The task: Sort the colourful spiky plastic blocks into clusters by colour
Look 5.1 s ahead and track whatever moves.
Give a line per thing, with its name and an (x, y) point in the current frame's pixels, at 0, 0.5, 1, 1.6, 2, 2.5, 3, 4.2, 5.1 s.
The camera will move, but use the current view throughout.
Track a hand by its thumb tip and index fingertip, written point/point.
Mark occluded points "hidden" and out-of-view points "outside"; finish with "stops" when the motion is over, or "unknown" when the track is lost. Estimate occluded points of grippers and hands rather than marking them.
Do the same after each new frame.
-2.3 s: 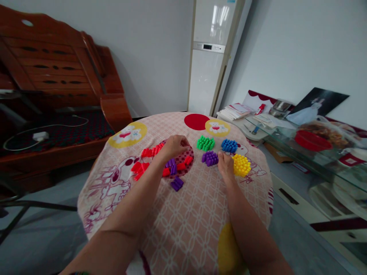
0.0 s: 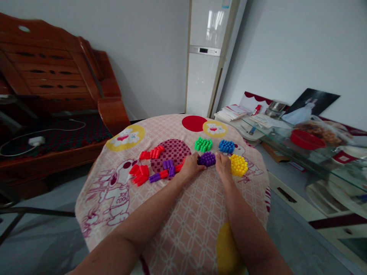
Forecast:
purple spiky block: (200, 160) (195, 160) (195, 163) (197, 161) (194, 164) (198, 161) (201, 159) hidden hidden
purple spiky block: (168, 164) (168, 164) (168, 164) (168, 164) (168, 164) (168, 164) (168, 164) (208, 168) (214, 176)
left hand: (205, 168)/(200, 159) (196, 166)/(197, 159) (193, 164)/(196, 161) (198, 163)/(196, 161) (196, 171)/(196, 166) (202, 167)/(199, 161) (206, 167)/(200, 156) (210, 164)/(212, 162) (211, 177)/(211, 178)

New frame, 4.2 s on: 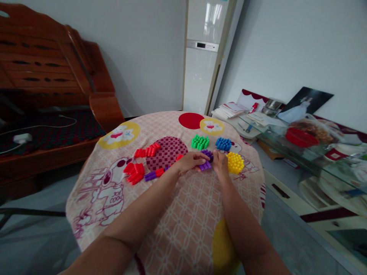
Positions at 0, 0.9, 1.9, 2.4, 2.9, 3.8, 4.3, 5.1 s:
purple spiky block: (205, 166) (210, 174) hidden hidden hidden hidden hidden hidden
purple spiky block: (167, 168) (167, 168) (167, 168) (167, 168) (202, 162) hidden hidden hidden
purple spiky block: (150, 176) (150, 176) (150, 176) (150, 176) (150, 176) (147, 177) (166, 164) (167, 163)
left hand: (207, 162)/(209, 160) (208, 175)/(207, 175) (189, 162)/(187, 160) (165, 169)/(171, 164) (197, 163)/(200, 161) (156, 175)/(160, 169) (173, 153)/(170, 150) (165, 165)/(165, 162)

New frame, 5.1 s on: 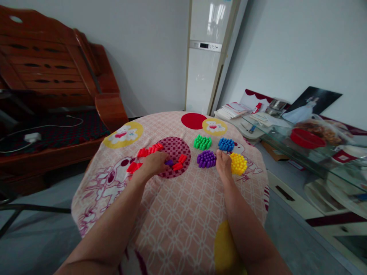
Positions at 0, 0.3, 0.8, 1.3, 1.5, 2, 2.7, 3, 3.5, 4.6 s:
purple spiky block: (169, 163) (182, 156) (208, 163) hidden hidden hidden hidden hidden hidden hidden
bunch of red spiky blocks: (151, 150) (151, 150) (151, 150) (151, 150) (151, 150) (151, 150) (158, 151) (167, 162) (171, 169) (171, 169)
left hand: (168, 165)/(168, 162) (180, 159)/(183, 157) (208, 168)/(211, 168) (199, 169)/(199, 167) (199, 172)/(200, 173) (182, 169)/(187, 167) (160, 151)/(158, 145) (167, 162)/(167, 157) (142, 163)/(142, 156) (171, 167)/(173, 160)
right hand: (219, 150)/(214, 157) (218, 150)/(213, 157) (216, 151)/(214, 156) (223, 166)/(219, 171) (215, 174)/(216, 182) (214, 175)/(215, 184) (214, 176)/(215, 183) (214, 176)/(214, 183) (215, 176)/(215, 184) (213, 179)/(212, 178)

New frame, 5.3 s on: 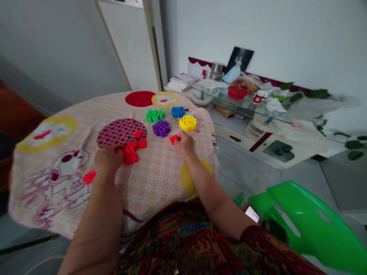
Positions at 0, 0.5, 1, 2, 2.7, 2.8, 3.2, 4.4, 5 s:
red spiky block: hidden hidden (133, 146) hidden (158, 141) (160, 141) (170, 138) stops
red spiky block: hidden hidden hidden (130, 148) (130, 148) (130, 148) (130, 148) (133, 142) (167, 141)
right hand: (175, 139)/(176, 138) (174, 137)/(177, 137) (176, 137)/(178, 138) (178, 136)/(178, 137) (178, 136)/(178, 138) (179, 136)/(178, 138) (182, 133)/(182, 140) stops

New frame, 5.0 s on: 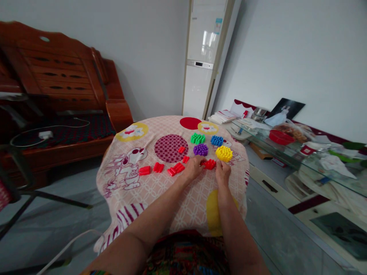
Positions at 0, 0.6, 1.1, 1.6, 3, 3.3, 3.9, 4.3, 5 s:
red spiky block: (186, 160) (186, 160) (186, 160) (186, 160) (186, 160) (190, 161) (199, 163) (199, 163) (204, 164)
left hand: (202, 167)/(206, 163) (201, 159)/(203, 155) (203, 164)/(208, 158) (201, 165)/(204, 157) (207, 167)/(210, 168) (192, 158)/(194, 154) (199, 165)/(200, 165) (199, 167)/(200, 166) (202, 168)/(207, 162)
right hand: (219, 161)/(216, 167) (219, 161)/(217, 168) (218, 161)/(217, 168) (218, 161)/(216, 168) (218, 161)/(216, 168) (218, 161)/(216, 168) (217, 161)/(215, 165) (209, 172)/(213, 159) (208, 169)/(211, 160)

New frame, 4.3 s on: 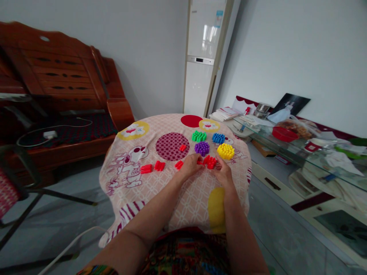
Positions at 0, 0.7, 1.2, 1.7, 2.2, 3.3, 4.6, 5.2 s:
small red spiky block: (183, 148) (183, 148) (183, 148) (183, 148) (183, 148) (183, 148) (197, 153) hidden
red spiky block: (179, 165) (179, 165) (179, 165) (184, 162) (188, 160) (204, 160) (204, 162) hidden
left hand: (201, 165)/(202, 163) (204, 165)/(208, 159) (203, 166)/(205, 163) (190, 160)/(188, 158) (186, 162)/(189, 157) (201, 156)/(202, 156) (200, 157)/(201, 156) (211, 166)/(211, 166)
right hand: (211, 170)/(215, 157) (210, 167)/(213, 157) (210, 167)/(213, 157) (210, 168)/(213, 158) (210, 168)/(213, 158) (217, 161)/(214, 160) stops

